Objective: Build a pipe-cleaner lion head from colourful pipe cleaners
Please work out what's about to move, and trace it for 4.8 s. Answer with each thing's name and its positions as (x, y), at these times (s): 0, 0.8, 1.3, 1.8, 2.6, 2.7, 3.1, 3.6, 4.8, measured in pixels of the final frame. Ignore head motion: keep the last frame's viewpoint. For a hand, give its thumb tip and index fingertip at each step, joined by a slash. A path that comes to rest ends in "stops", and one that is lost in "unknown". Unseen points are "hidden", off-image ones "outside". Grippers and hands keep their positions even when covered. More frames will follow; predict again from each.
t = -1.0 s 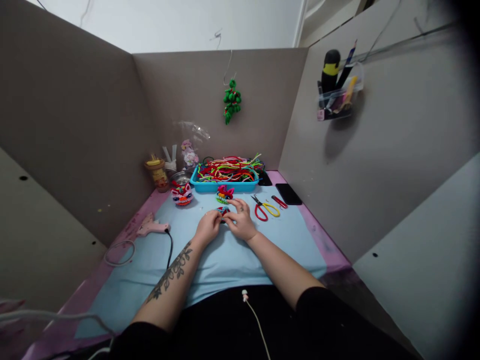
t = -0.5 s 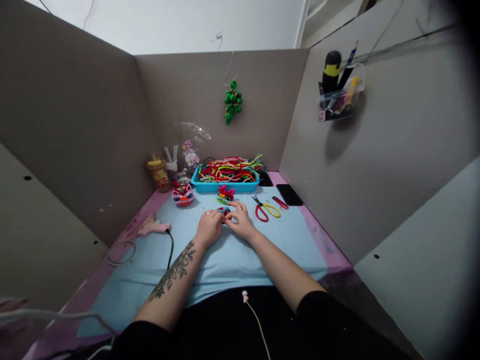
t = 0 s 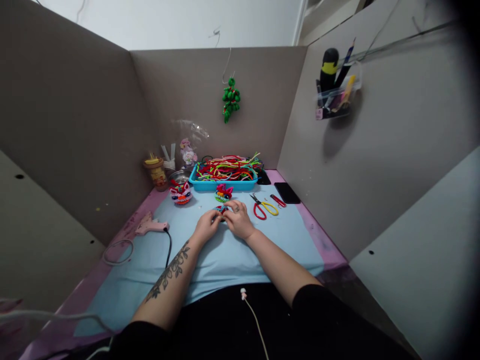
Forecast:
left hand: (220, 217)/(222, 217) (219, 217)/(222, 216) (222, 218)/(224, 217) (221, 219)/(223, 219) (219, 216)/(221, 213) (219, 216)/(222, 213) (219, 216)/(222, 215) (217, 212)/(218, 208) (215, 209)/(216, 208)
right hand: (225, 216)/(223, 217) (224, 216)/(222, 217) (224, 217)/(222, 216) (224, 218)/(222, 218) (226, 215)/(224, 213) (227, 214)/(225, 215) (226, 216)/(224, 216) (248, 202)/(245, 201) (230, 211)/(227, 208)

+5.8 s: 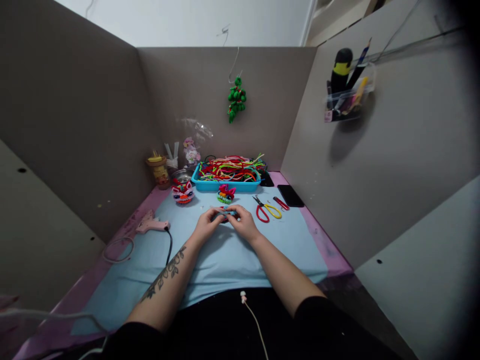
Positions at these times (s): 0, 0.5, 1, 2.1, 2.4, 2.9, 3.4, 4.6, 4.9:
right hand: (229, 216)/(226, 210) (230, 214)/(232, 203) (232, 213)/(232, 198) (232, 217)/(226, 215) (233, 222)/(228, 222) (233, 210)/(231, 208) (234, 210)/(229, 207) (230, 220)/(228, 218) (229, 222)/(227, 221)

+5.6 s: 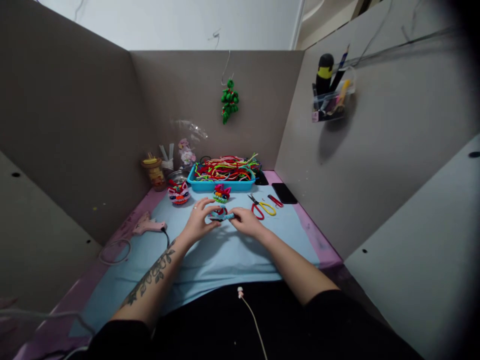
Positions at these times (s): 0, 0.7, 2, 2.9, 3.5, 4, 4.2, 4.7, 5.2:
thin metal rod: hidden hidden (242, 211) (265, 225) stops
right hand: (232, 219)/(226, 219) (226, 223)/(224, 220) (249, 211)/(245, 209) (225, 217)/(227, 216) (225, 217)/(228, 217) (223, 219)/(222, 216) (222, 219)/(221, 216) (222, 220)/(221, 217) (225, 220)/(223, 220)

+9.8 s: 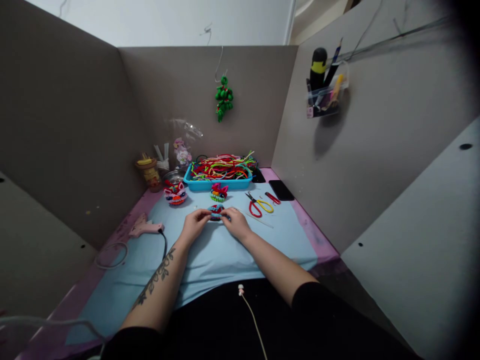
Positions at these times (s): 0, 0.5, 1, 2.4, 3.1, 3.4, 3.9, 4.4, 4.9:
blue and red pipe-cleaner lion head: (217, 212) (214, 213) (214, 213) (213, 212) (221, 212) (221, 210) (225, 208) (223, 207) (223, 203)
left hand: (211, 216)/(211, 215) (208, 215)/(208, 213) (205, 221)/(206, 218) (206, 213)/(206, 211) (218, 216)/(211, 203) (218, 218)/(214, 203) (212, 211)/(207, 200) (214, 206)/(208, 201) (215, 207)/(216, 202)
right hand: (222, 218)/(218, 214) (219, 215)/(216, 215) (221, 216)/(217, 213) (220, 214)/(217, 211) (228, 211)/(227, 209) (228, 211)/(227, 211) (230, 205)/(230, 205) (229, 206)/(228, 205) (230, 209)/(228, 206)

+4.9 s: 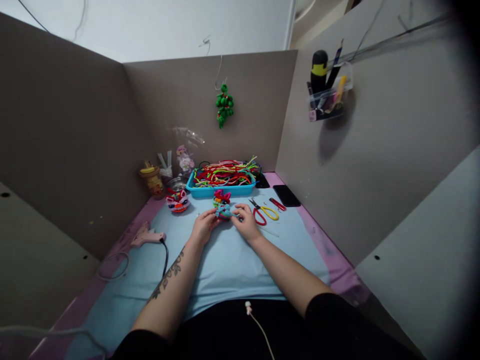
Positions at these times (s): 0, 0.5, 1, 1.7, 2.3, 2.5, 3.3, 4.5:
left hand: (217, 215)/(218, 210) (223, 217)/(219, 206) (226, 220)/(220, 206) (226, 220)/(221, 206) (224, 226)/(225, 207) (225, 226)/(226, 206) (225, 226)/(224, 205) (221, 222)/(222, 207)

